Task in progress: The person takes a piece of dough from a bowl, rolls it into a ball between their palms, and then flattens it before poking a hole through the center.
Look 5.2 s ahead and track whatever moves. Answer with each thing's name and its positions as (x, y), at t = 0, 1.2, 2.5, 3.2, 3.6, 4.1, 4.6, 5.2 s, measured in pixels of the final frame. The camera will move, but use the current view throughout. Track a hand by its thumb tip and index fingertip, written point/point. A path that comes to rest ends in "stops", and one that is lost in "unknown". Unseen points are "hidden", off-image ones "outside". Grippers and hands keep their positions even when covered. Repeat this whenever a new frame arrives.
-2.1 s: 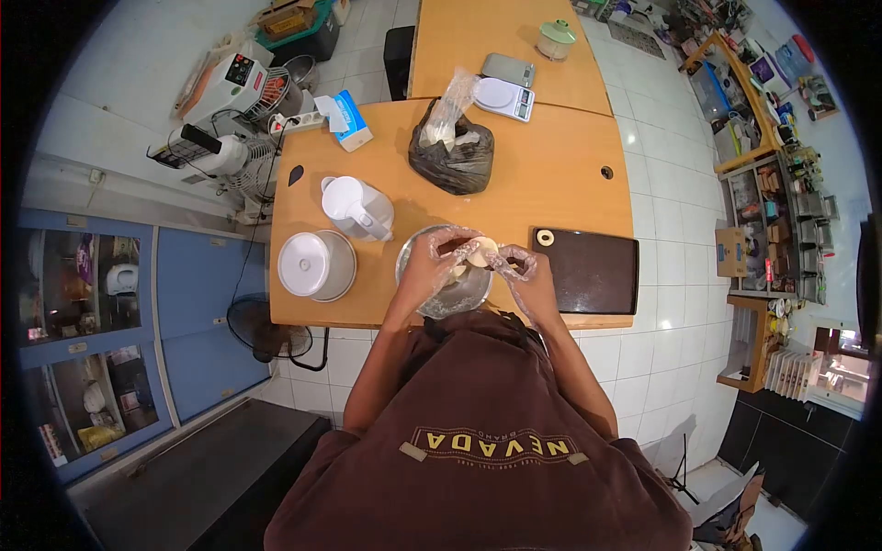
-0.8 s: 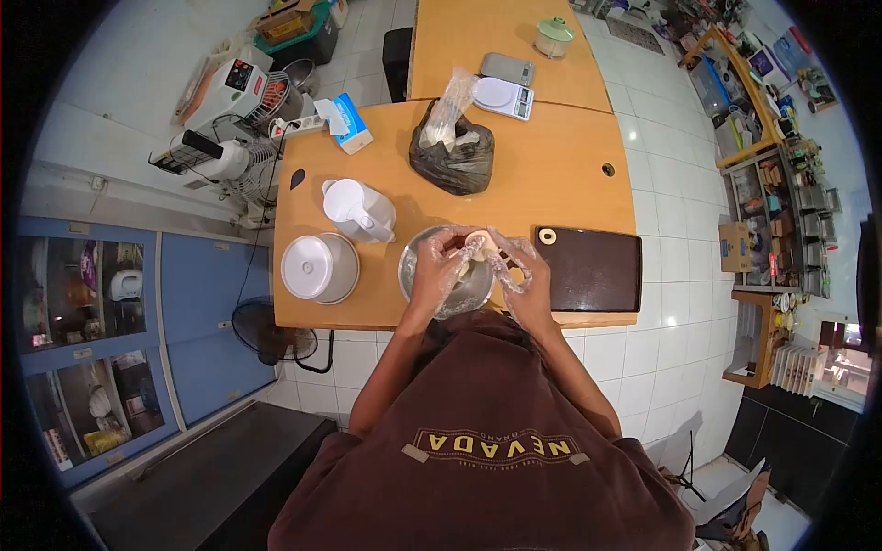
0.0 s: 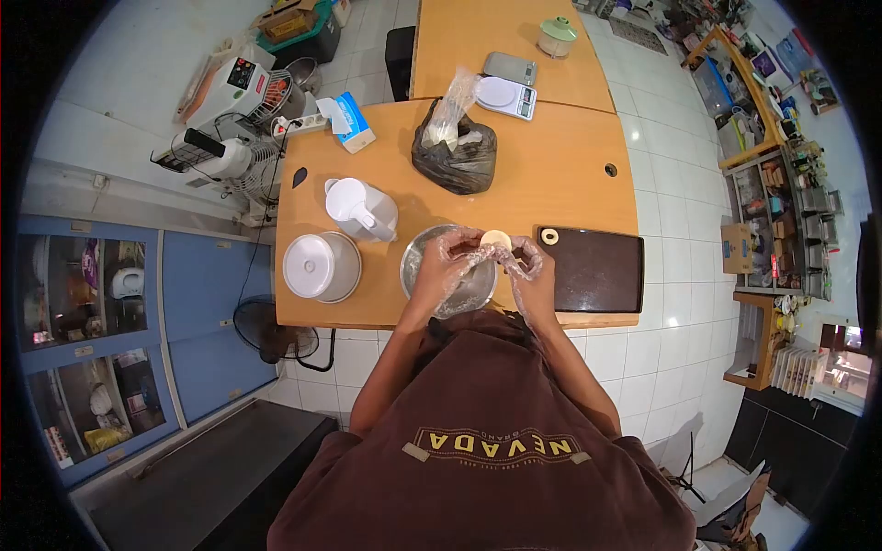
left hand: (485, 252)/(485, 237) (478, 256)/(490, 237) (482, 252)/(484, 236) (475, 254)/(479, 236) (482, 251)/(478, 226) (482, 252)/(476, 217) (484, 250)/(477, 215) (480, 254)/(481, 236)

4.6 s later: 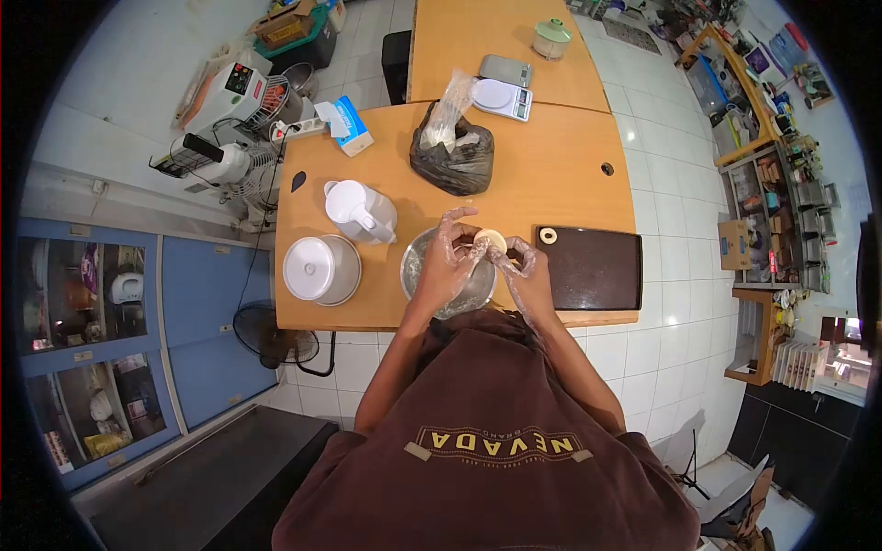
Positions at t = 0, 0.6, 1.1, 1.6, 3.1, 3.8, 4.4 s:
pale round piece of dough: (491, 242) (487, 248) (487, 244) (486, 243) (458, 277) (465, 278) (471, 261)
left hand: (485, 247)/(476, 212) (481, 250)/(481, 233) (480, 250)/(479, 219) (481, 246)/(476, 216) (448, 283)/(447, 250) (450, 286)/(458, 250) (462, 266)/(455, 233)
right hand: (491, 251)/(491, 250) (490, 254)/(488, 251) (490, 252)/(488, 251) (487, 252)/(486, 249) (459, 286)/(458, 277) (466, 286)/(467, 278) (471, 270)/(471, 266)

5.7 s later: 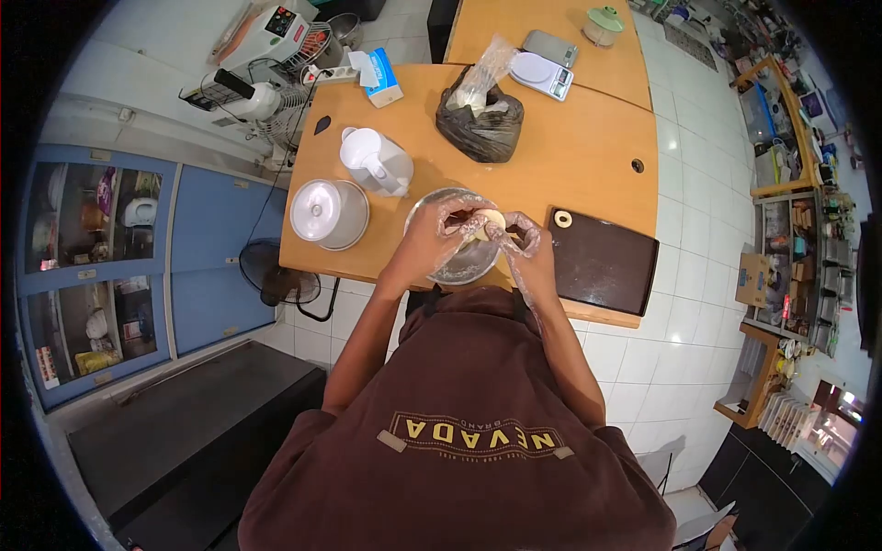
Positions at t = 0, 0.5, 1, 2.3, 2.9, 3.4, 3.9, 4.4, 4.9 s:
pale round piece of dough: (491, 223) (485, 226) (475, 226) (471, 231) (471, 241) (466, 235) (465, 232) stops
left hand: (481, 225)/(486, 208) (478, 230)/(479, 195) (470, 233)/(467, 193) (464, 233)/(469, 209) (466, 239)/(467, 218) (464, 237)/(466, 220) (458, 234)/(460, 210) (460, 231)/(459, 208) (461, 240)/(462, 213)
right hand: (490, 228)/(490, 221) (487, 232)/(487, 229) (479, 232)/(476, 231) (475, 239)/(475, 234) (480, 237)/(478, 236) (472, 243)/(473, 237) (471, 237)/(470, 237) (472, 240)/(471, 241) (479, 235)/(475, 234)

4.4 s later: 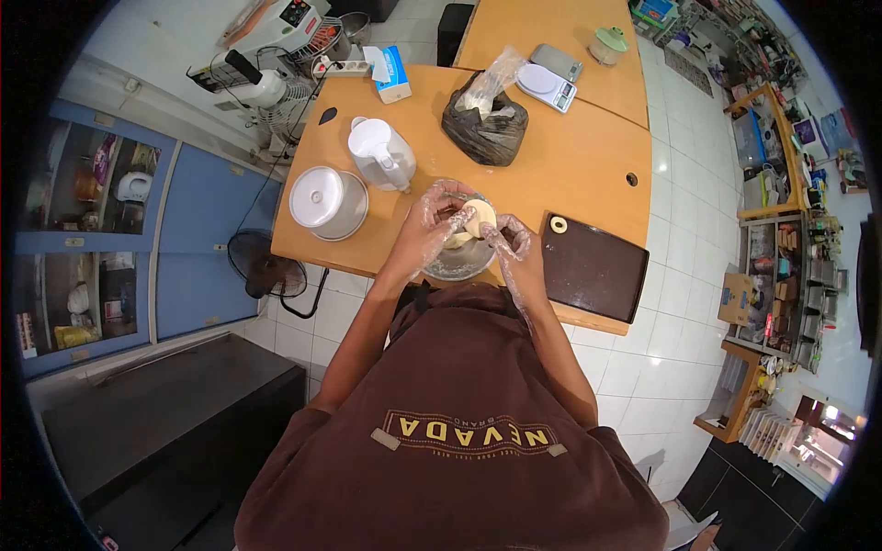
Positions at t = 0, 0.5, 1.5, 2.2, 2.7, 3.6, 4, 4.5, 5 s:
left hand: (473, 215)/(472, 194) (473, 224)/(475, 199) (474, 219)/(475, 198) (469, 225)/(479, 214) (472, 228)/(477, 208) (476, 235)/(478, 195) (471, 234)/(473, 206) (474, 234)/(480, 211) (474, 227)/(475, 195)

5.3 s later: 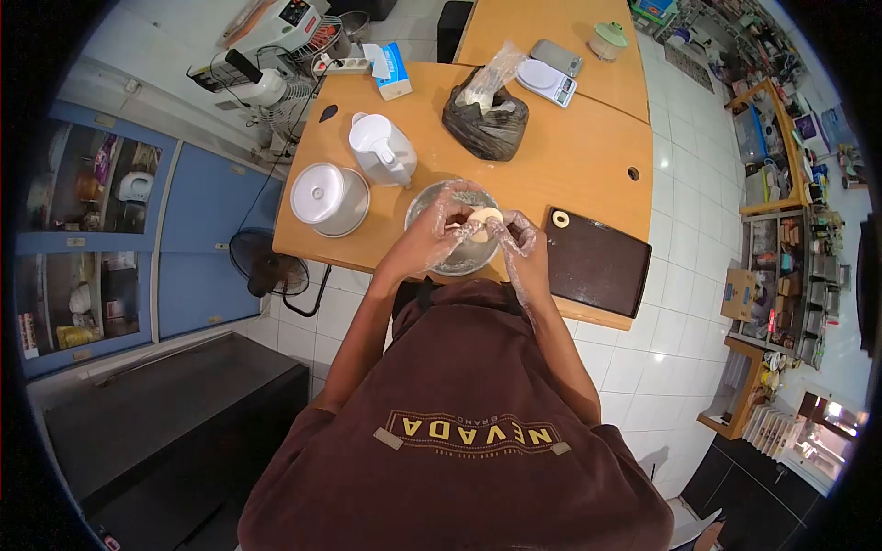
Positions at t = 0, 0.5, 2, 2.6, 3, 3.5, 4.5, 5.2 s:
left hand: (476, 229)/(477, 191) (474, 225)/(478, 206) (472, 222)/(471, 200) (474, 223)/(474, 193) (474, 218)/(472, 193) (477, 222)/(480, 212) (472, 225)/(477, 196) (467, 234)/(477, 214)

